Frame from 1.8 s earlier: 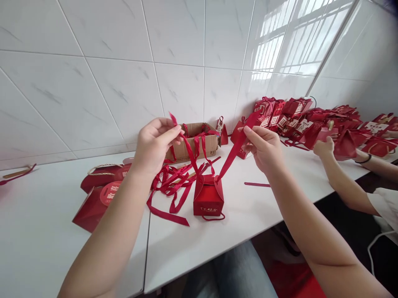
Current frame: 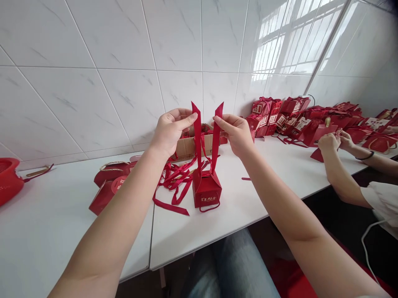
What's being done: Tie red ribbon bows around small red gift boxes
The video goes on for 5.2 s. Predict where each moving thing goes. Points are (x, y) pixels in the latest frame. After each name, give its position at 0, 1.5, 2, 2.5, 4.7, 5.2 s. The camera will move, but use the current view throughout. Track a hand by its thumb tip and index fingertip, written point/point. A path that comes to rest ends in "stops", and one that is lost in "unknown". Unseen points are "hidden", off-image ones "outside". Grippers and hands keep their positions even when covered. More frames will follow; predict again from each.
red satin ribbon: (206, 166) (204, 149) (205, 148) (208, 154) (209, 175) (207, 176)
left hand: (199, 115)/(194, 116) (206, 121)/(199, 117) (207, 121)/(208, 106) (202, 134)/(211, 127) (168, 162)/(163, 169) (196, 171)/(194, 164)
right hand: (216, 117)/(214, 122) (199, 123)/(203, 133) (205, 116)/(205, 130) (209, 123)/(208, 126) (267, 180)/(263, 184) (238, 170)/(235, 165)

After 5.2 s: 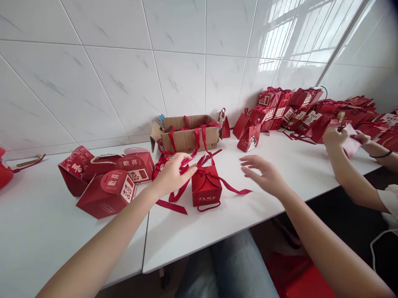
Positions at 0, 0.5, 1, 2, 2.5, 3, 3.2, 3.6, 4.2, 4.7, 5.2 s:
small red gift box with cord handle: (206, 187) (206, 188) (205, 187) (206, 186) (211, 183) (212, 179) (212, 179) (212, 179) (211, 179) stops
red satin ribbon: (207, 173) (205, 173) (204, 175) (207, 174) (209, 166) (216, 162) (215, 163) (215, 162) (213, 164) (209, 165) (210, 172)
left hand: (195, 167)/(193, 159) (198, 177)/(197, 166) (200, 178)/(189, 181) (200, 176)/(191, 183) (202, 171)/(200, 168) (212, 163)/(206, 170) (208, 161)/(202, 169) (212, 163)/(207, 166) (212, 156)/(205, 165) (206, 152)/(197, 166) (204, 172)/(195, 176)
right hand: (242, 168)/(240, 161) (216, 177)/(214, 169) (216, 178)/(221, 181) (221, 172)/(222, 178) (219, 161)/(216, 165) (221, 164)/(216, 164) (220, 164)/(216, 168) (219, 164)/(218, 168) (214, 165)/(213, 167) (211, 169)/(213, 174) (213, 176)/(211, 178)

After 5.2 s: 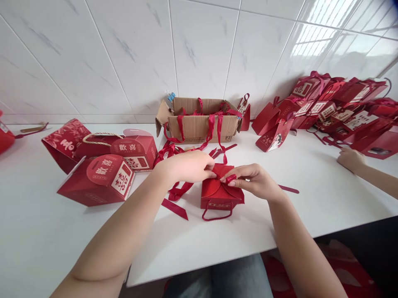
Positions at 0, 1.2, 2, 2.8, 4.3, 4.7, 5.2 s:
red satin ribbon: (224, 177) (226, 171) (224, 168) (225, 171) (227, 163) (225, 160) (225, 166)
left hand: (216, 176)/(204, 179) (218, 169)/(215, 180) (225, 156)/(212, 166) (223, 175)/(221, 172) (221, 162)/(230, 165) (220, 164)/(221, 166) (220, 170)/(216, 172)
right hand: (228, 184)/(224, 185) (226, 173)/(224, 176) (225, 173)/(223, 181) (225, 174)/(225, 174) (230, 167)/(225, 172) (227, 166)/(221, 168) (232, 169)/(227, 172)

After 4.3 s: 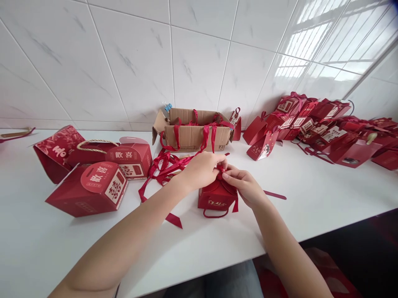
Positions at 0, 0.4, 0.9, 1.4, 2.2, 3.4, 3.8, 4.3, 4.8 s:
left hand: (216, 169)/(224, 172) (215, 172)/(215, 173) (215, 177)/(212, 179) (213, 177)/(213, 180) (214, 173)/(208, 176) (216, 174)/(218, 172) (219, 173)/(220, 173) (215, 174)/(222, 171) (219, 175)/(224, 166)
right hand: (224, 174)/(220, 179) (222, 173)/(216, 175) (226, 176)/(222, 179) (239, 182)/(248, 189) (222, 175)/(217, 174) (227, 179)/(223, 175) (227, 178)/(224, 174) (232, 180)/(224, 174) (234, 180)/(227, 175)

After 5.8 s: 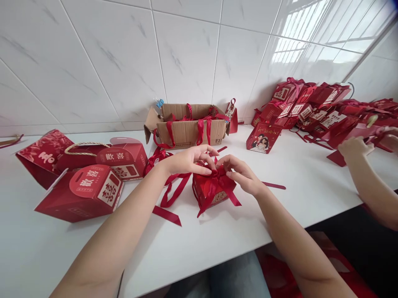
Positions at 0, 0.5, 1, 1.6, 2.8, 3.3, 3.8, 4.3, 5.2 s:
left hand: (212, 174)/(219, 158) (210, 169)/(220, 161) (213, 171)/(219, 165) (214, 169)/(216, 164) (224, 169)/(215, 172) (220, 176)/(213, 177) (219, 176)/(212, 176) (219, 177)/(211, 176) (215, 165)/(220, 160)
right hand: (228, 174)/(219, 170) (220, 175)/(217, 174) (225, 174)/(219, 170) (223, 172)/(217, 167) (224, 170)/(219, 164) (225, 167)/(223, 163) (223, 168)/(220, 162) (222, 168)/(218, 165) (224, 175)/(219, 166)

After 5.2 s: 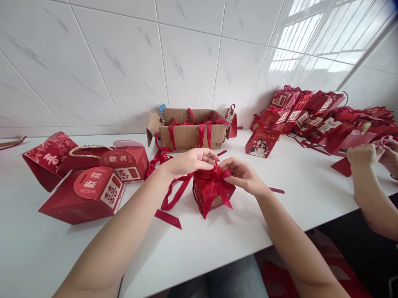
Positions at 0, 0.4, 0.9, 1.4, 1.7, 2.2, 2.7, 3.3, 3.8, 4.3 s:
left hand: (216, 167)/(221, 163) (213, 174)/(222, 162) (210, 173)/(222, 163) (212, 172)/(217, 166) (210, 166)/(214, 167) (214, 165)/(214, 166) (212, 168)/(211, 167) (217, 162)/(210, 168) (214, 169)/(210, 170) (224, 181)/(220, 174)
right hand: (225, 178)/(220, 169) (226, 179)/(221, 170) (220, 172)/(222, 173) (221, 173)/(221, 172) (222, 172)/(220, 172) (222, 171)/(220, 171) (220, 172)/(219, 174) (225, 165)/(223, 167) (227, 164)/(226, 164) (226, 178)/(223, 165)

